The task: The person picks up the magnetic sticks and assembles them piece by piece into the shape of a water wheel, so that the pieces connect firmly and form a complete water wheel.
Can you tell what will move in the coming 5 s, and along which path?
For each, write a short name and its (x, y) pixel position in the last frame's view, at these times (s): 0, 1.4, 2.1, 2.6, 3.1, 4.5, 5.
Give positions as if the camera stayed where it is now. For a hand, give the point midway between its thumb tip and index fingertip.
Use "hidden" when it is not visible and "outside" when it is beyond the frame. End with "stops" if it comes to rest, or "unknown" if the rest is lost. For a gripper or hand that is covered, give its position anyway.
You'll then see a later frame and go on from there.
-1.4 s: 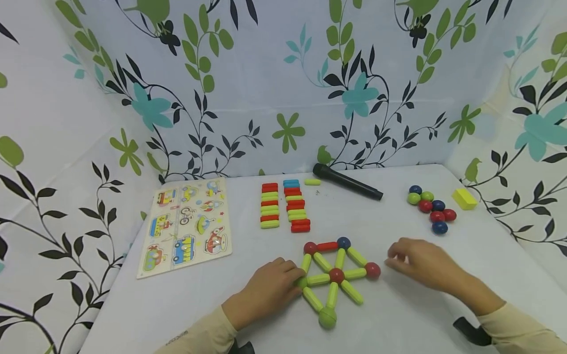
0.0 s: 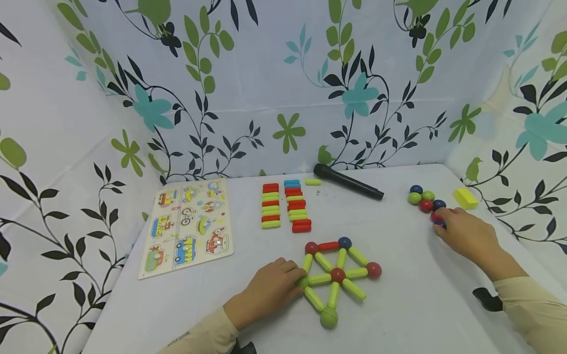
lime green magnetic stick: (313, 182) (313, 182) (313, 182) (313, 182) (310, 182) (369, 242) (380, 280)

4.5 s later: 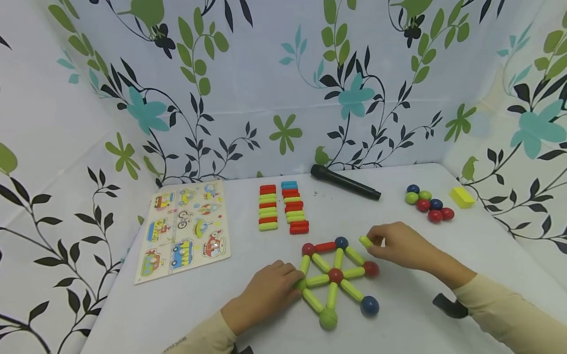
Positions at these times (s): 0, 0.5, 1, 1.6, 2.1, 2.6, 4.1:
lime green magnetic stick: (367, 243) (378, 281) (374, 287) (370, 287) stops
red magnetic stick: (299, 231) (299, 231) (299, 231) (299, 231) (299, 231) (299, 231) (309, 238)
right hand: (361, 247) (371, 283) (367, 289) (362, 287) (369, 261) (309, 221) (304, 245)

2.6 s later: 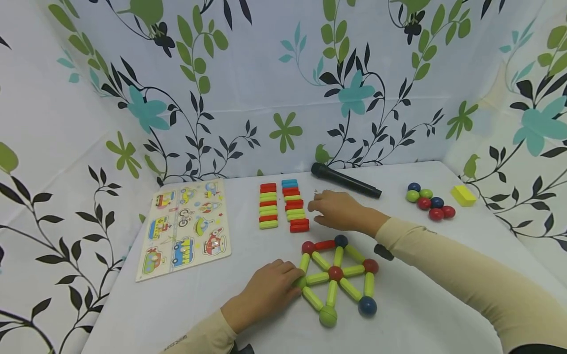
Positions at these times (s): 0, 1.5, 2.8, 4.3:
red magnetic stick: (299, 230) (309, 236) (340, 317) hidden
right hand: (309, 219) (303, 243) (334, 323) (332, 317)

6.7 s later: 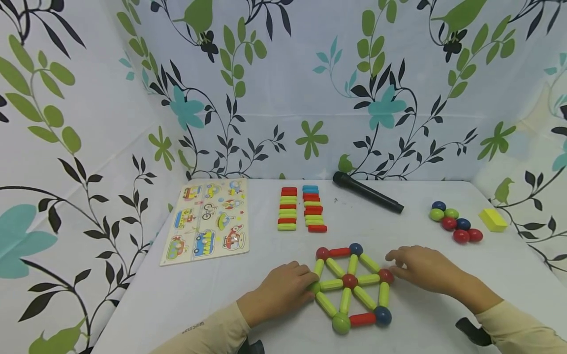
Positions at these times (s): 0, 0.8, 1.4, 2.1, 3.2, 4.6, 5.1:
red magnetic stick: (317, 229) (317, 229) (312, 229) (314, 229) (351, 269) (349, 274) (349, 274)
right hand: (381, 268) (332, 228) (312, 232) (310, 234) (344, 271) unknown

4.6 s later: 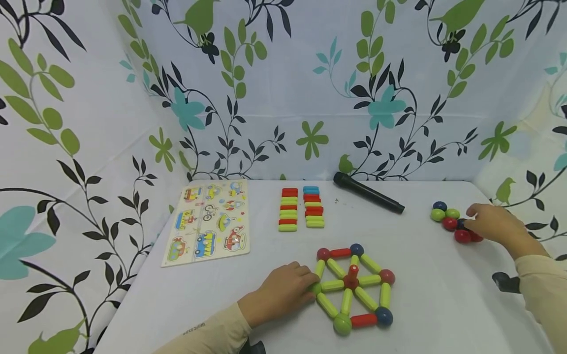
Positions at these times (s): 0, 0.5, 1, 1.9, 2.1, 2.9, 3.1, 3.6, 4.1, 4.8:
red magnetic ball: (476, 237) (470, 226) (465, 219) (355, 263) (354, 263) (345, 262) stops
lime green magnetic stick: (315, 224) (315, 224) (315, 224) (315, 224) (315, 224) (315, 224) (315, 224) (314, 224) (314, 228) (361, 234)

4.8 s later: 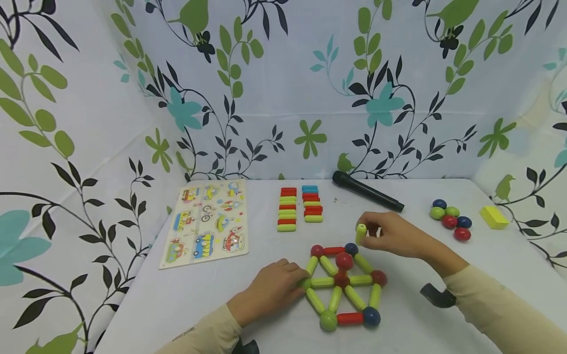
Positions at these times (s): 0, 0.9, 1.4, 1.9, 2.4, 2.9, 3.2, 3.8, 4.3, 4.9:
lime green magnetic stick: (361, 234) (371, 308) stops
lime green magnetic stick: (314, 219) (314, 219) (314, 219) (314, 219) (314, 219) (314, 219) (311, 219) (314, 226) (357, 240) (362, 276)
right hand: (352, 240) (363, 312) (364, 310) (369, 302) (394, 231) (317, 221) (309, 223) (314, 226) (348, 240) (351, 276)

